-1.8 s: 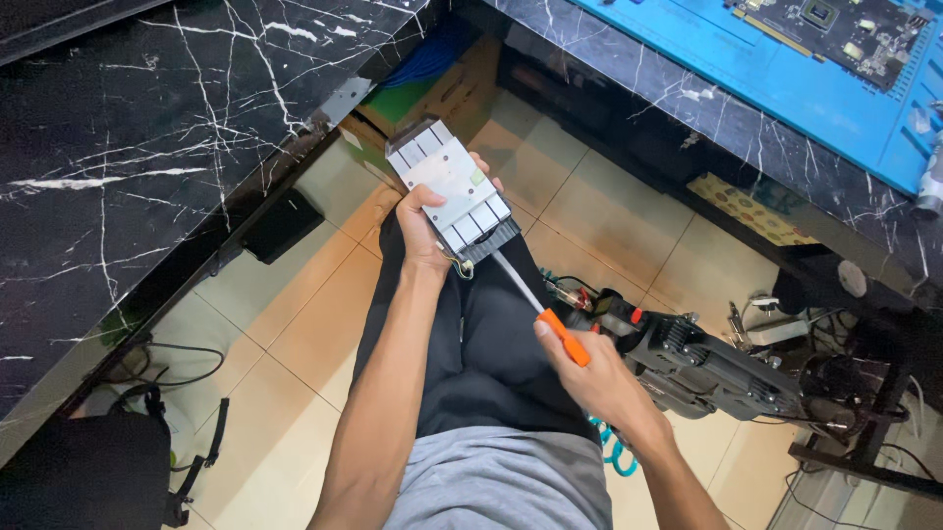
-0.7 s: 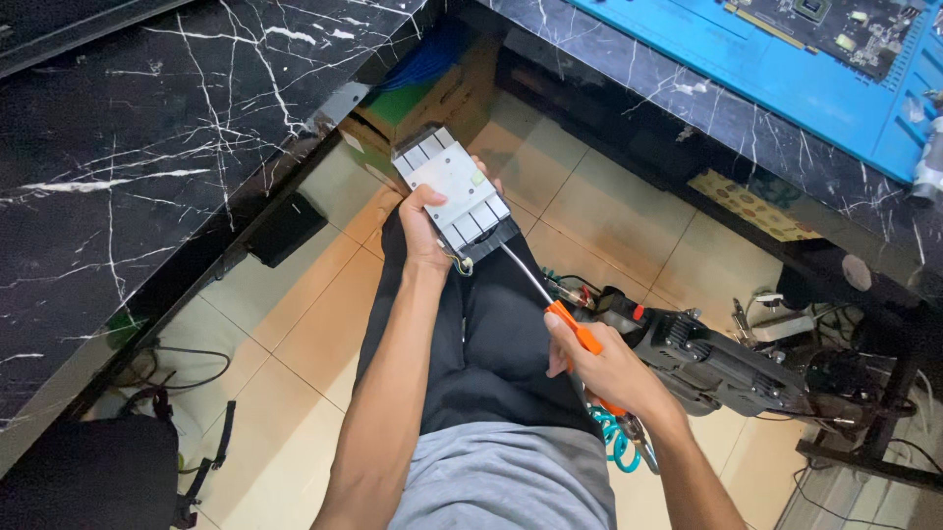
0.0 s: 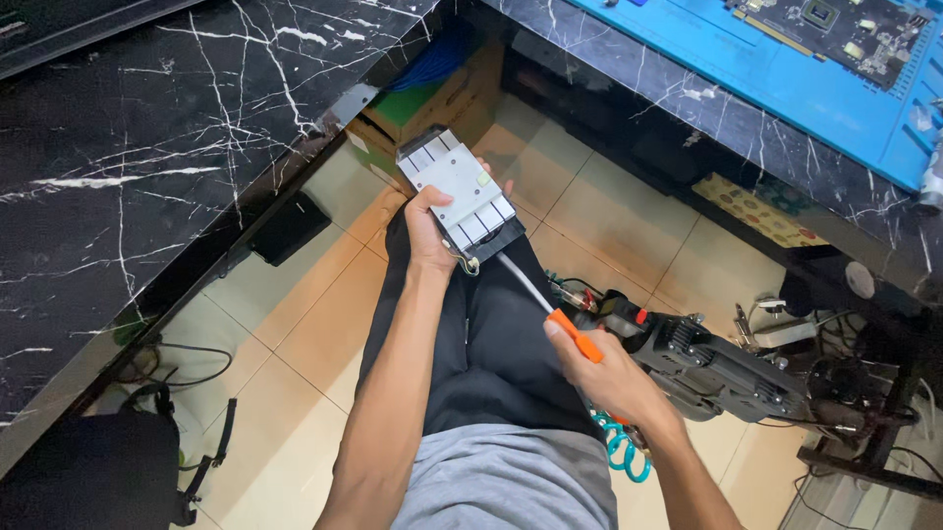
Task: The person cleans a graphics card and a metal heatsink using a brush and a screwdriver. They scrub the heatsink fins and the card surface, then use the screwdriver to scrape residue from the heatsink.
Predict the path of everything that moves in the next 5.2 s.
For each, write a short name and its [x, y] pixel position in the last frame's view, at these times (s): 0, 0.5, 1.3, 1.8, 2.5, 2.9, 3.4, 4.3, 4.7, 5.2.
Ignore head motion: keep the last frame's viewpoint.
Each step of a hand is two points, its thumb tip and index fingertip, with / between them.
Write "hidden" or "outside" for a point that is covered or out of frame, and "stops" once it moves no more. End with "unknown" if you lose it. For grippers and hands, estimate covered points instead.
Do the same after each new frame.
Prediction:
metal heatsink with black fan shroud: [460, 196] [466, 205] [458, 202] [466, 210] [476, 213] [462, 209] [460, 210] [471, 166] [457, 181] [457, 184]
orange air blow gun with coiled hose: [578, 337] [599, 316] [561, 246] [555, 241] [537, 254] [549, 246] [551, 243] [573, 283] [570, 300] [561, 295]
left hand: [472, 192]/[474, 153] [486, 229]/[505, 192] [490, 241]/[471, 208] [479, 253]/[472, 219] [480, 258]/[478, 230] [472, 249]/[466, 222] [489, 252]/[481, 217] [472, 221]/[460, 128] [473, 226]/[444, 138] [488, 220]/[447, 135]
right hand: [549, 339]/[576, 395] [559, 306]/[564, 367] [524, 245]/[538, 308] [524, 240]/[540, 292] [512, 250]/[539, 303] [513, 249]/[526, 305] [522, 244]/[533, 308] [522, 279]/[548, 338] [527, 299]/[553, 354] [523, 295]/[546, 358]

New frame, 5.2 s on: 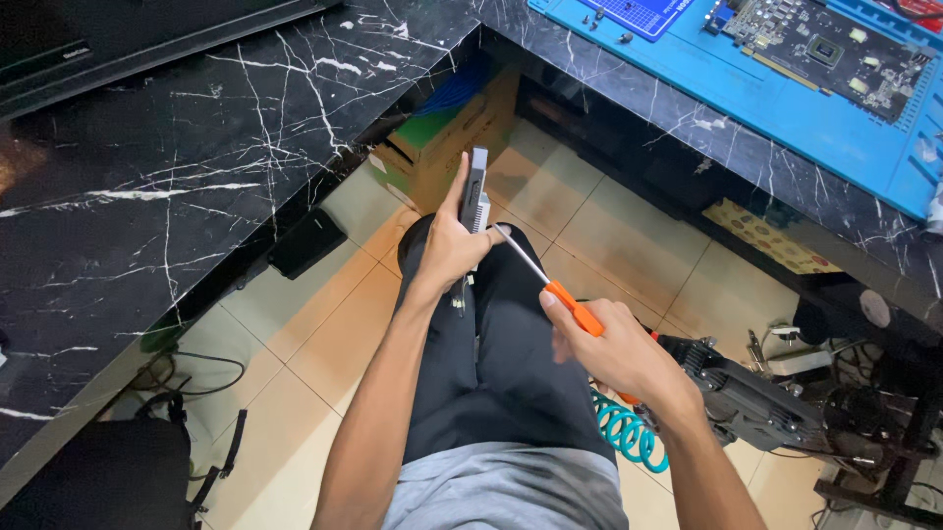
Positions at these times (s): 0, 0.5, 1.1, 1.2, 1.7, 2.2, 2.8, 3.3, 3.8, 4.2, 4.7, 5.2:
metal heatsink with black fan shroud: [476, 203] [472, 221] [472, 222] [470, 220] [465, 221] stops
orange air blow gun with coiled hose: [576, 311] [546, 338] [537, 309] [538, 330] [536, 334] [569, 355] [558, 354] [568, 350] [568, 349] [565, 354] [575, 344] [584, 330]
left hand: [505, 238]/[467, 157] [462, 180]/[456, 174] [462, 179]/[449, 161] [460, 178]/[446, 161] [456, 181]/[447, 165] [451, 204]/[484, 199] [434, 213]/[461, 192] [439, 220]/[459, 189] [442, 232]/[459, 191] [441, 233]/[459, 192] [445, 241]/[477, 204] [450, 249]/[488, 190]
right hand: [539, 310]/[561, 372] [528, 332]/[557, 380] [514, 306]/[543, 355] [515, 330]/[545, 377] [512, 338]/[547, 378] [537, 348]/[570, 403] [530, 346]/[580, 381] [540, 342]/[544, 395] [537, 341]/[579, 388] [533, 348]/[576, 388] [541, 334]/[562, 405] [539, 325]/[573, 381]

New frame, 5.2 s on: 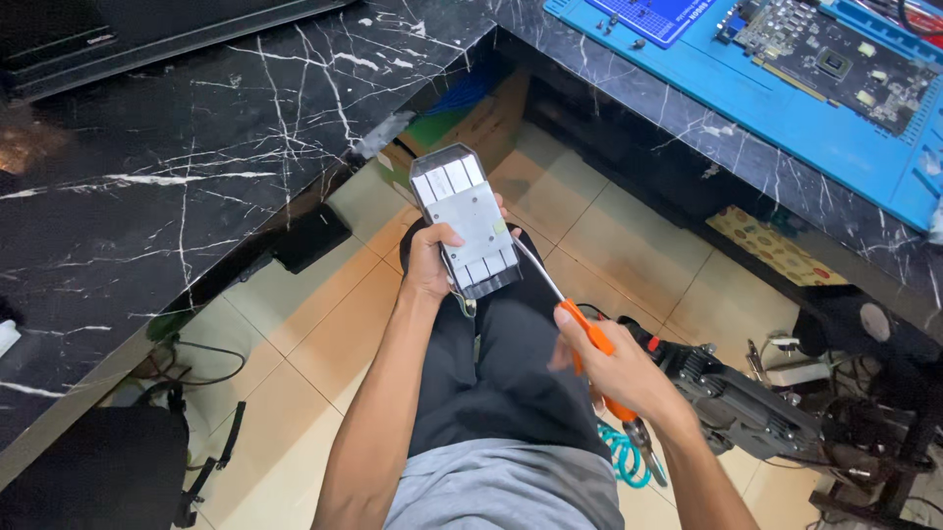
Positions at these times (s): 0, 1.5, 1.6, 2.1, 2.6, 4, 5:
metal heatsink with black fan shroud: [467, 221] [484, 223] [483, 225] [479, 229] [506, 248] [481, 231] [478, 198]
orange air blow gun with coiled hose: [589, 330] [601, 343] [604, 341] [606, 327] [560, 331] [570, 331] [596, 356]
left hand: [459, 247]/[498, 191] [496, 257]/[522, 175] [486, 251]/[521, 174] [490, 247]/[526, 180] [530, 251]/[571, 224] [483, 242]/[532, 189] [482, 219]/[512, 189]
right hand: [545, 323]/[577, 380] [567, 333]/[610, 387] [571, 329]/[611, 384] [568, 324]/[590, 391] [527, 323]/[549, 390] [540, 322]/[547, 386] [561, 345]/[592, 418]

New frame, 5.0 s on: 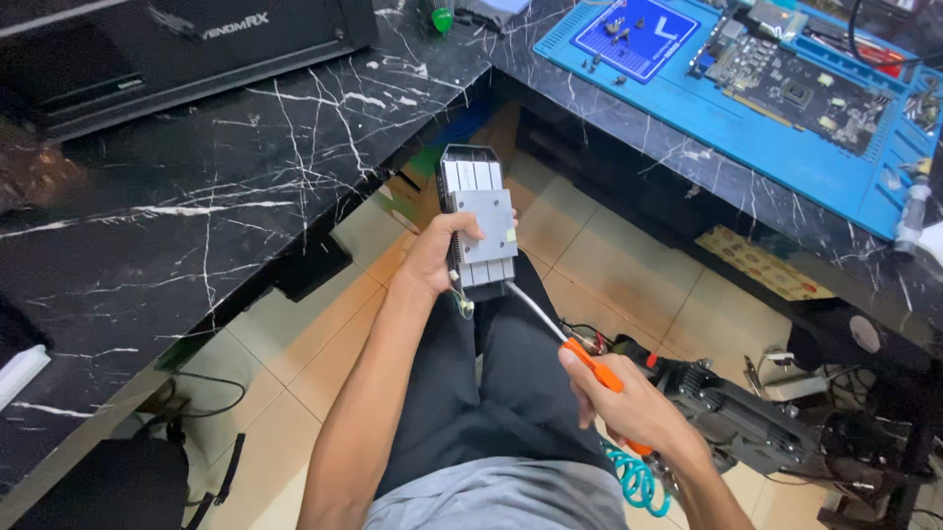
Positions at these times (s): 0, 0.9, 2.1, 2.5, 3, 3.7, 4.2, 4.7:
metal heatsink with black fan shroud: [479, 222] [662, 219] [750, 142] [734, 140] [745, 129] [743, 129] [741, 142] [741, 145]
orange air blow gun with coiled hose: [595, 367] [806, 377] [894, 238] [873, 215] [878, 216] [867, 221] [878, 255] outside
left hand: [483, 242]/[510, 213] [687, 196]/[735, 205] [766, 134]/[685, 100] [751, 118]/[675, 78] [753, 120]/[698, 55] [741, 135]/[675, 65] [722, 173]/[653, 74] [732, 156]/[677, 46]
right hand: [562, 357]/[594, 427] [809, 343]/[750, 377] [808, 225]/[827, 246] [804, 189]/[809, 196] [792, 202]/[819, 225] [797, 205]/[828, 234] [832, 215]/[844, 219] outside/[903, 263]

